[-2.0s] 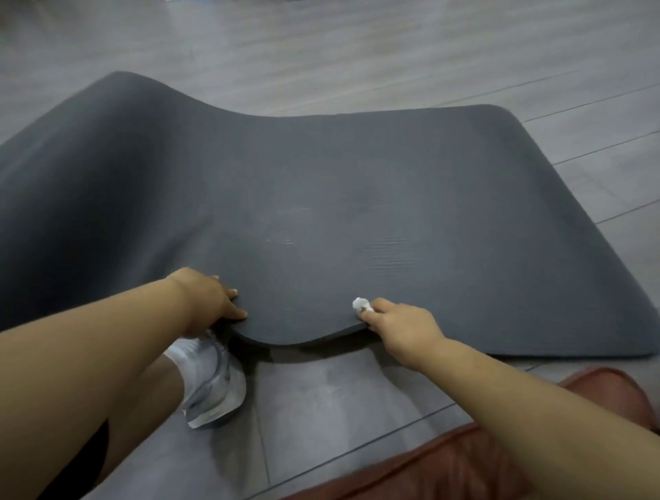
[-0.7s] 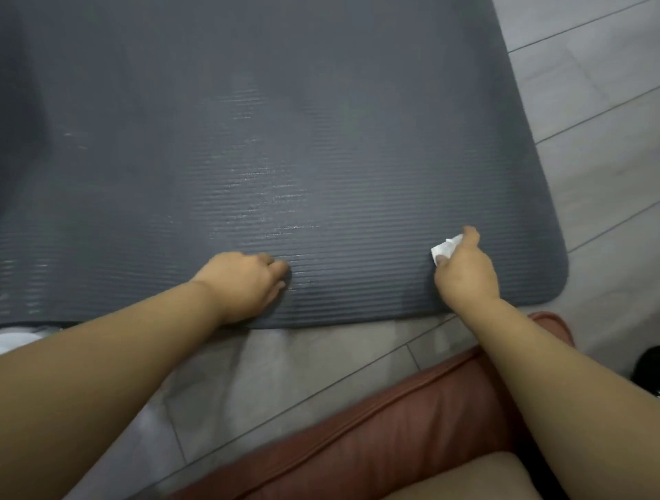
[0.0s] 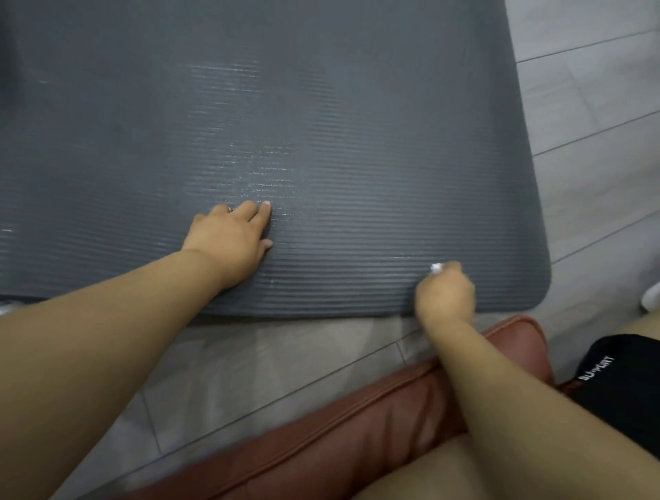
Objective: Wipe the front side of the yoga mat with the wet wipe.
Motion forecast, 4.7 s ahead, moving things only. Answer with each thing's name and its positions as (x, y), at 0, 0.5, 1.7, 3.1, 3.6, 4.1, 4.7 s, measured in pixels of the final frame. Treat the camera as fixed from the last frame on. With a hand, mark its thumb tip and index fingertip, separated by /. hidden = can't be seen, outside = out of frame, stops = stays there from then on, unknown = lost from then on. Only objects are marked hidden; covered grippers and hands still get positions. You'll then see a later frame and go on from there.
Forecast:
crumpled white wet wipe: (437, 269) (419, 226) (423, 167) (300, 167) (279, 115) (322, 97) (420, 96)
left hand: (272, 234)/(266, 197) (267, 231)/(269, 207) (269, 174)/(260, 154) (266, 135)/(260, 116) (255, 117)/(248, 106) (290, 123)/(273, 92) (323, 128)/(311, 94)
right hand: (442, 269)/(448, 271) (408, 232)/(419, 215) (429, 159)/(438, 166) (308, 172)/(301, 164) (285, 109)/(291, 104) (330, 92)/(337, 93) (427, 93)/(437, 99)

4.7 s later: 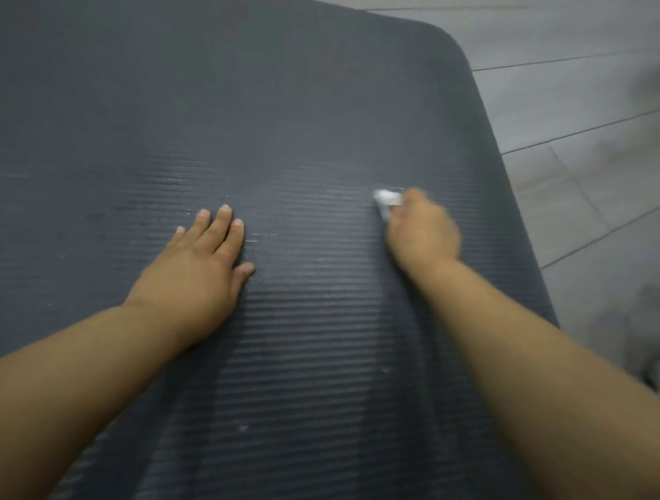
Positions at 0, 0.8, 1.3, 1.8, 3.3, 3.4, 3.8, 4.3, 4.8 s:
crumpled white wet wipe: (388, 201) (464, 224) (491, 253) (506, 304) (410, 439) (492, 438) (390, 492) outside (519, 404)
left hand: (249, 255)/(235, 206) (273, 269)/(260, 221) (271, 269)/(262, 221) (257, 327)/(260, 276) (179, 427)/(209, 361) (193, 428)/(220, 363) (237, 450)/(255, 381) outside/(271, 435) outside/(309, 406)
right hand: (396, 200)/(410, 204) (471, 226)/(485, 233) (496, 251)/(509, 261) (516, 309)/(522, 318) (421, 452)/(427, 437) (504, 448)/(516, 448) outside/(406, 478) outside/(369, 499) (522, 407)/(518, 399)

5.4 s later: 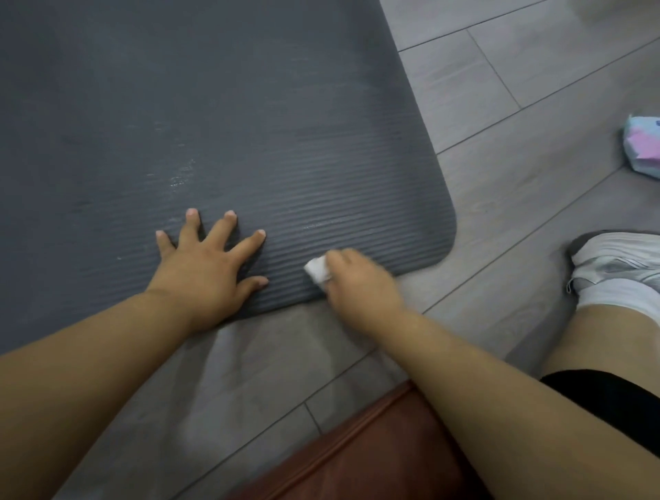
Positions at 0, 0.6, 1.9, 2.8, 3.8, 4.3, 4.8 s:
crumpled white wet wipe: (318, 270) (349, 255) (261, 293) (274, 219) (287, 131) (298, 90) (290, 95)
left hand: (268, 273)/(261, 223) (272, 299)/(272, 244) (177, 292)/(171, 264) (159, 246)/(151, 214) (166, 183)/(153, 152) (177, 178)/(153, 173) (179, 175)/(162, 164)
right hand: (330, 269)/(333, 268) (355, 250)/(361, 255) (268, 294)/(267, 282) (273, 218)/(286, 219) (291, 132)/(302, 128) (301, 92)/(312, 88) (296, 99)/(305, 93)

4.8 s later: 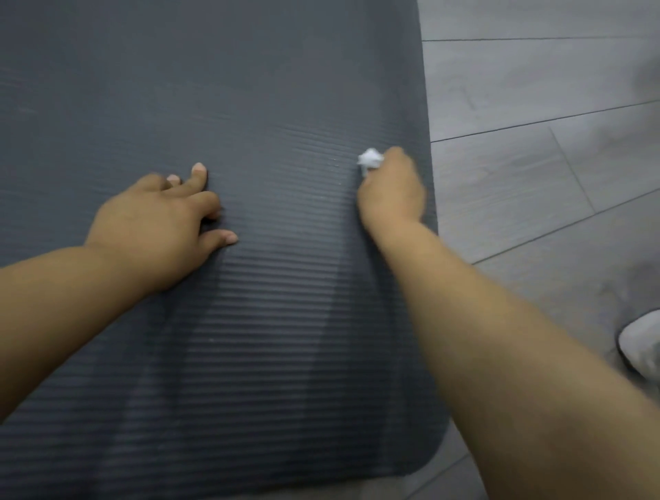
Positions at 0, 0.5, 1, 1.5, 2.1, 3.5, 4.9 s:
gray yoga mat: (206, 211) (206, 211) (206, 211) (36, 89) (95, 66) (198, 63) (277, 105)
crumpled white wet wipe: (370, 160) (367, 303) (140, 459) (236, 398) (350, 264) (384, 271) hidden
left hand: (236, 229)/(217, 210) (164, 324)/(187, 261) outside outside outside (38, 373)/(90, 306) (160, 432)/(197, 359)
right hand: (377, 165)/(386, 160) (372, 301)/(383, 299) (119, 479)/(148, 414) (267, 426)/(265, 407) (370, 266)/(367, 240) (393, 256)/(404, 203) (398, 314)/(381, 281)

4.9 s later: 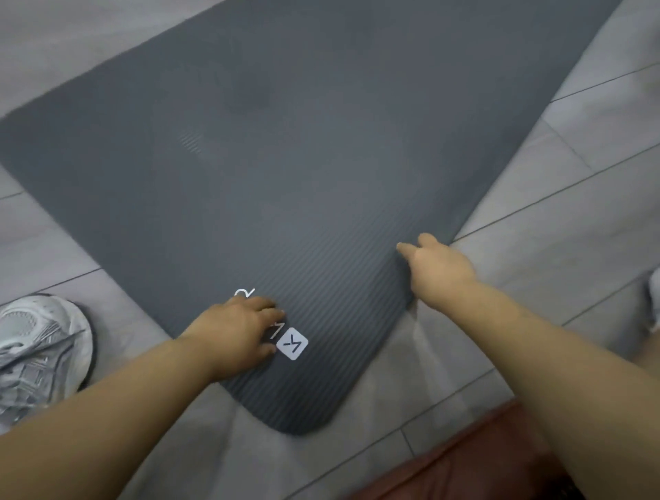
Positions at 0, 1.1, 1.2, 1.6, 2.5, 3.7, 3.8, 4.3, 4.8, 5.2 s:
gray yoga mat: (320, 144) (296, 165) (292, 168) (330, 157) (385, 127) (267, 199) stops
crumpled white wet wipe: hidden hidden hidden hidden hidden (453, 294) (428, 287) (354, 306) (244, 401) (382, 285)
left hand: (280, 339)/(293, 303) (167, 354)/(197, 318) (184, 348)/(200, 325) (287, 337)/(299, 322) (258, 198)/(286, 174) (313, 356)/(330, 317) (283, 357)/(291, 308) (233, 356)/(241, 316) (199, 352)/(206, 312) (191, 344)/(202, 309)
right hand: (419, 261)/(405, 244) (277, 391)/(294, 340) (255, 411)/(279, 332) (409, 400)/(399, 337) (407, 273)/(388, 238) (459, 308)/(461, 269) (434, 296)/(431, 274) (361, 320)/(360, 308) (264, 410)/(265, 406) (389, 301)/(388, 287)

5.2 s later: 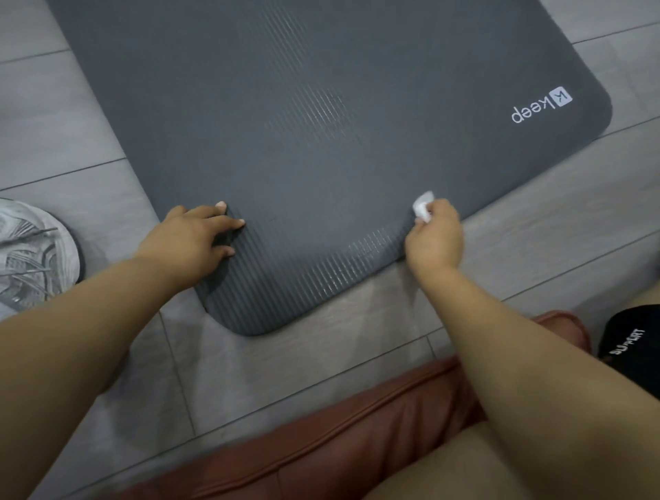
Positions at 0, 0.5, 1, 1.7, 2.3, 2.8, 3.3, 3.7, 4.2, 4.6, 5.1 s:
crumpled white wet wipe: (423, 206) (270, 276) (287, 215) (324, 174) (400, 136) (182, 264) (299, 102) (182, 192) (247, 89) (159, 203) hidden
left hand: (234, 243)/(242, 210) (191, 251)/(190, 219) (204, 232)/(201, 203) (174, 210)/(179, 198) (139, 192)/(149, 160) (139, 172)/(148, 142) (116, 161)/(125, 131) (111, 163)/(128, 131) (106, 148)/(117, 108) (112, 143)/(134, 123) (103, 133)/(127, 129)
right hand: (429, 222)/(428, 210) (287, 285)/(275, 279) (302, 226)/(298, 209) (337, 177)/(337, 168) (411, 140)/(413, 131) (207, 266)/(196, 256) (305, 107)/(307, 93) (206, 192)/(189, 186) (257, 97)/(252, 82) (170, 224)/(157, 211) (180, 214)/(192, 195)

